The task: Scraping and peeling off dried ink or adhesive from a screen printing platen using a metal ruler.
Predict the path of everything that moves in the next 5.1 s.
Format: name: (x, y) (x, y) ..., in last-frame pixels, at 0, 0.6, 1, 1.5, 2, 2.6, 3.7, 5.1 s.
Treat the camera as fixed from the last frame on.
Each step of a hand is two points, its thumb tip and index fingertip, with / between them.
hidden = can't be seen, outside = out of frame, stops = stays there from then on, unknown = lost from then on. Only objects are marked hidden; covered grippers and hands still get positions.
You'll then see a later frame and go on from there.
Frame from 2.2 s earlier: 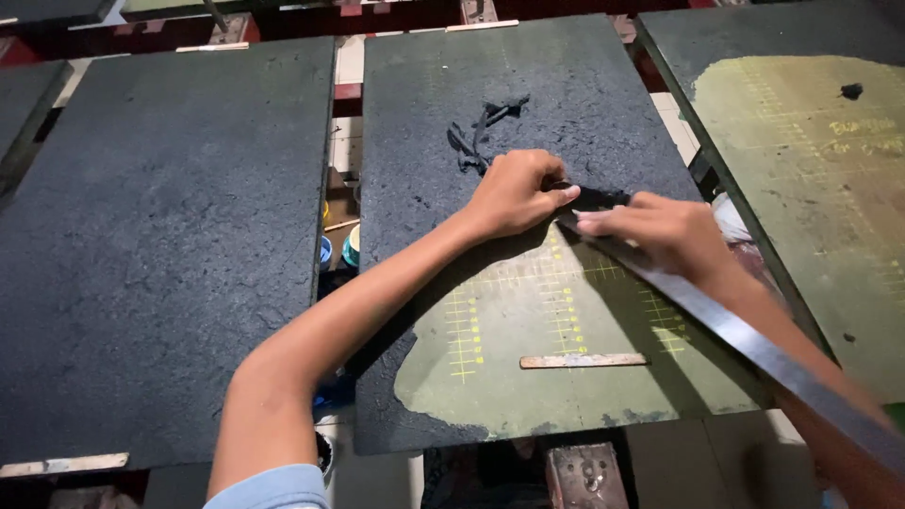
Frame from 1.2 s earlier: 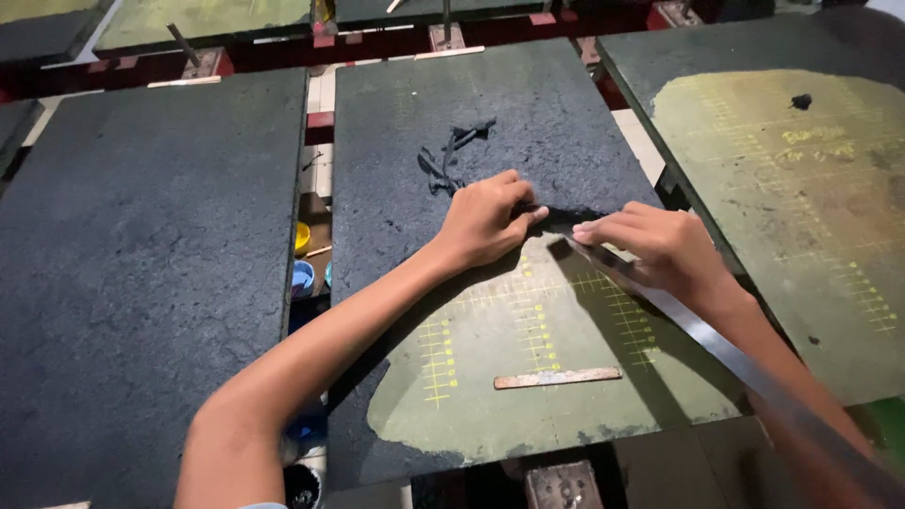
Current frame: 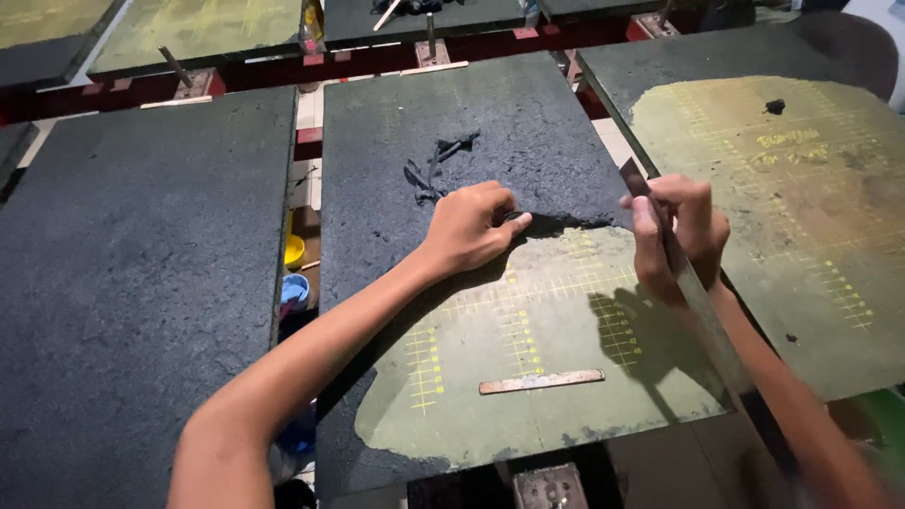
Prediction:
long steel ruler: (700, 304) (704, 310) (700, 290) (638, 302) (618, 367) (583, 363) (573, 377) (578, 352)
black dried ink layer: (544, 223) (552, 232) (532, 232) (506, 238) (494, 241) (482, 246) (468, 254) (464, 252)
left hand: (526, 223)/(506, 219) (523, 241)/(516, 223) (500, 256)/(497, 206) (471, 262)/(449, 254) (460, 243)/(448, 231) (435, 274)/(427, 260) (432, 274)/(412, 239) (423, 254)/(412, 248)
right hand: (639, 195)/(644, 195) (623, 190)/(629, 183) (641, 179)/(646, 175) (573, 222)/(584, 223) (479, 293)/(483, 296) (476, 291)/(483, 293) (476, 311)/(468, 301) (484, 291)/(469, 289)

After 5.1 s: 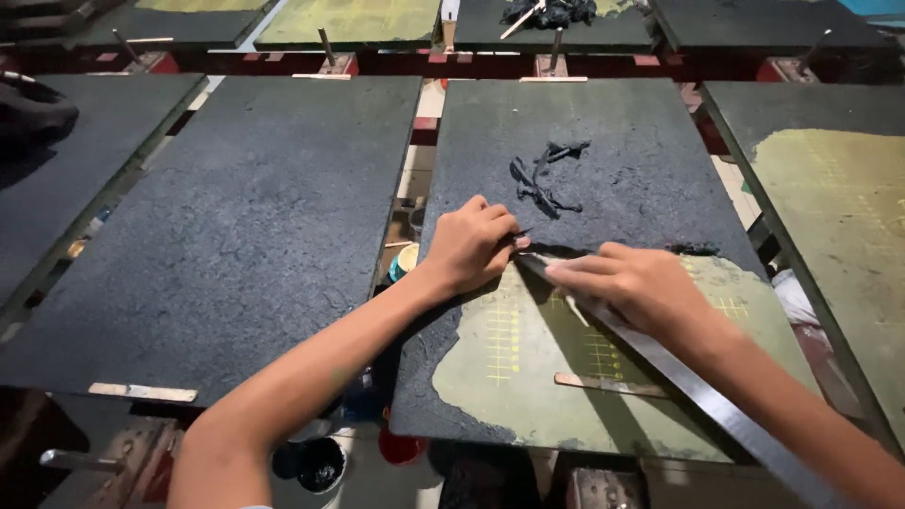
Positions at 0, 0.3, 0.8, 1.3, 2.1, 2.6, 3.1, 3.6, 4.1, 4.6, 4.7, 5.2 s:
long steel ruler: (665, 365) (647, 376) (705, 367) (754, 325) (761, 315) (767, 283) (656, 369) (664, 373) (660, 377) (694, 366) (698, 359) (660, 371)
black dried ink layer: (559, 250) (558, 252) (564, 249) (577, 250) (577, 237) (581, 236) (578, 240) (571, 242) (566, 245) stops
left hand: (518, 244)/(510, 236) (521, 245)/(509, 237) (525, 237)/(526, 204) (545, 266)/(536, 239) (535, 238)/(521, 239) (537, 241)/(514, 235) (529, 235)/(520, 235) (522, 236)/(518, 232) (531, 234)/(518, 234) stops
right hand: (578, 286)/(562, 282) (562, 289)/(541, 279) (620, 289)/(598, 269) (650, 265)/(612, 246) (676, 255)/(630, 233) (643, 245)/(634, 228) (564, 294)/(547, 288) (558, 285)/(541, 278) (565, 281)/(548, 276) (606, 275)/(584, 272) (617, 277)/(577, 261) (572, 281)/(558, 277)

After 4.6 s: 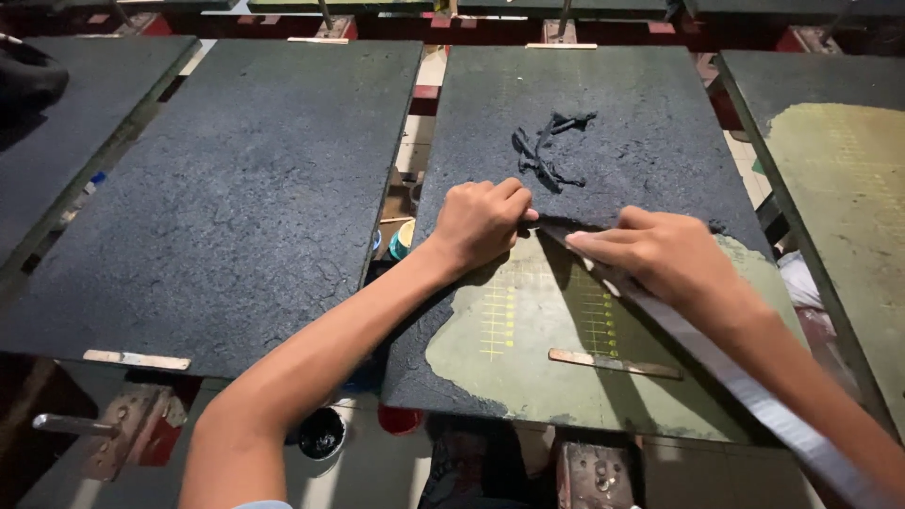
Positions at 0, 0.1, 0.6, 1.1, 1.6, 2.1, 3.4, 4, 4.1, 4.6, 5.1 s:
long steel ruler: (693, 346) (698, 339) (658, 351) (755, 310) (762, 304) (794, 285) (761, 256) (756, 187) (754, 184) (755, 185) (748, 191)
black dried ink layer: (568, 223) (566, 224) (566, 223) (571, 223) (572, 222) (588, 216) (561, 220) (559, 221) stops
left hand: (534, 207)/(516, 208) (535, 207)/(513, 213) (530, 208)/(515, 210) (529, 206)/(514, 208) (531, 203)/(511, 211) (535, 198)/(511, 208) (477, 239)/(455, 220) (491, 210)/(435, 223) (497, 199)/(431, 211) (475, 270)/(422, 236) (463, 260)/(433, 258)
right hand: (606, 252)/(584, 249) (618, 255)/(578, 238) (571, 258)/(557, 254) (634, 239)/(607, 233) (632, 245)/(606, 223) (659, 228)/(639, 213) (662, 213)/(647, 204) (659, 217)/(652, 209) (658, 216)/(646, 200) (683, 196)/(673, 185) (671, 207)/(657, 193)

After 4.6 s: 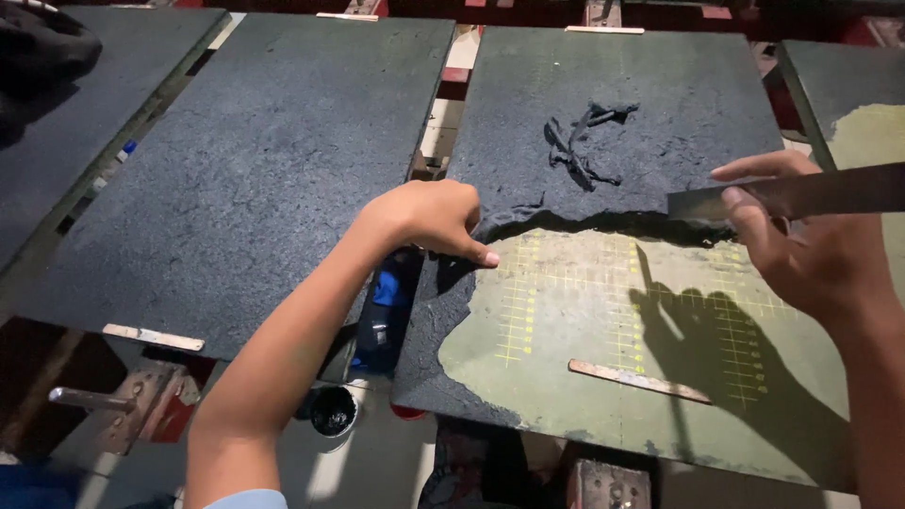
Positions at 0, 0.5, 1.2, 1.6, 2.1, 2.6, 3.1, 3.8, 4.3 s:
long steel ruler: (820, 194) (812, 200) (843, 170) (870, 158) (781, 260) (669, 353) (670, 322) (658, 284) (672, 207)
black dried ink layer: (583, 222) (583, 222) (588, 224) (590, 227) (590, 227) (571, 231) (560, 221) (542, 223) (533, 221)
left hand: (495, 265)/(442, 228) (483, 255)/(452, 250) (476, 254)/(451, 250) (516, 203)/(441, 226) (526, 227)/(481, 207) (493, 234)/(477, 227) (497, 244)/(466, 241) (483, 235)/(463, 244) (487, 235)/(471, 245)
right hand: (733, 201)/(722, 187) (718, 213)/(703, 196) (729, 206)/(714, 192) (781, 184)/(757, 170) (669, 233)/(671, 186) (549, 301)/(531, 284) (523, 287)/(509, 268) (512, 285)/(495, 256) (539, 254)/(520, 241)

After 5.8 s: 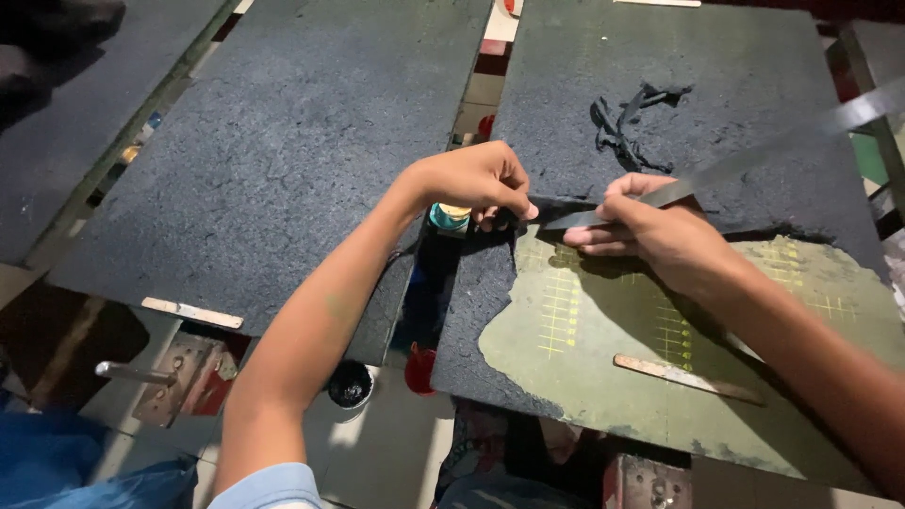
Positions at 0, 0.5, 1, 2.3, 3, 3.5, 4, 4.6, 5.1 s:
long steel ruler: (735, 164) (728, 175) (740, 182) (746, 163) (717, 138) (725, 172) (747, 174) (731, 196) (735, 184)
black dried ink layer: (580, 205) (572, 208) (574, 206) (571, 205) (561, 199) (571, 207) (573, 215) stops
left hand: (526, 215)/(507, 220) (532, 212)/(505, 223) (531, 210)/(495, 213) (525, 204)/(495, 199) (527, 199)/(500, 196) (555, 194)/(498, 203) (535, 261)/(488, 217) (513, 239)/(493, 240) (507, 241)/(486, 233)
right hand: (591, 212)/(600, 211) (566, 228)/(573, 226) (586, 224)/(592, 219) (586, 214)/(590, 208) (558, 226)/(564, 223) (582, 252)/(584, 249) (589, 244)/(599, 255) (578, 254)/(583, 252) (582, 249)/(585, 249)

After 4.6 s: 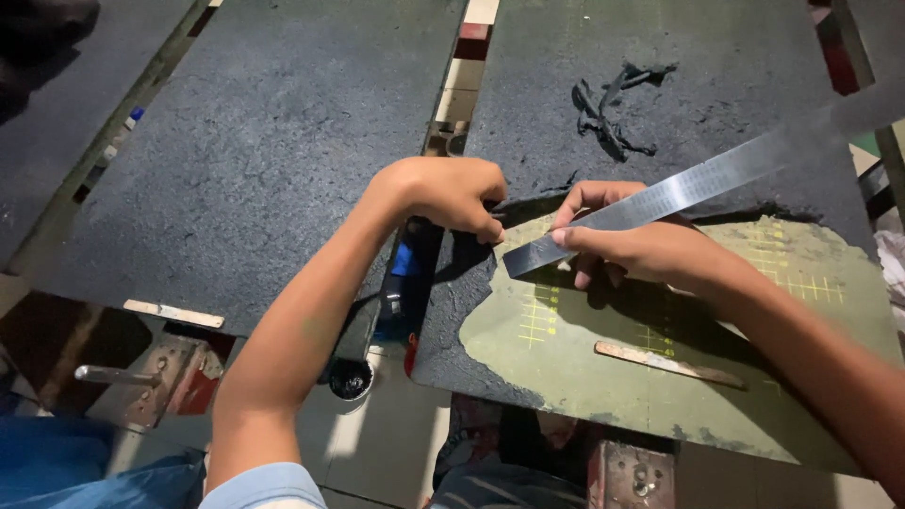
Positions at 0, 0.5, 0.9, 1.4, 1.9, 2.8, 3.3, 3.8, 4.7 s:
long steel ruler: (707, 178) (712, 165) (732, 147) (690, 153) (693, 150) (679, 153) (679, 161) (677, 163) (701, 159)
left hand: (493, 230)/(472, 232) (485, 232)/(465, 224) (494, 250)/(515, 240) (498, 249)/(485, 243) (487, 233)/(502, 246) (492, 248)/(489, 254) (471, 246)/(489, 256) (510, 257)/(436, 251) (501, 265)/(475, 269)
right hand: (555, 243)/(561, 241) (560, 238)/(563, 238) (573, 228)/(575, 231) (608, 211)/(606, 218) (610, 215)/(611, 220) (607, 207)/(603, 215) (615, 204)/(611, 213) (612, 202)/(606, 209) (603, 211)/(603, 217)

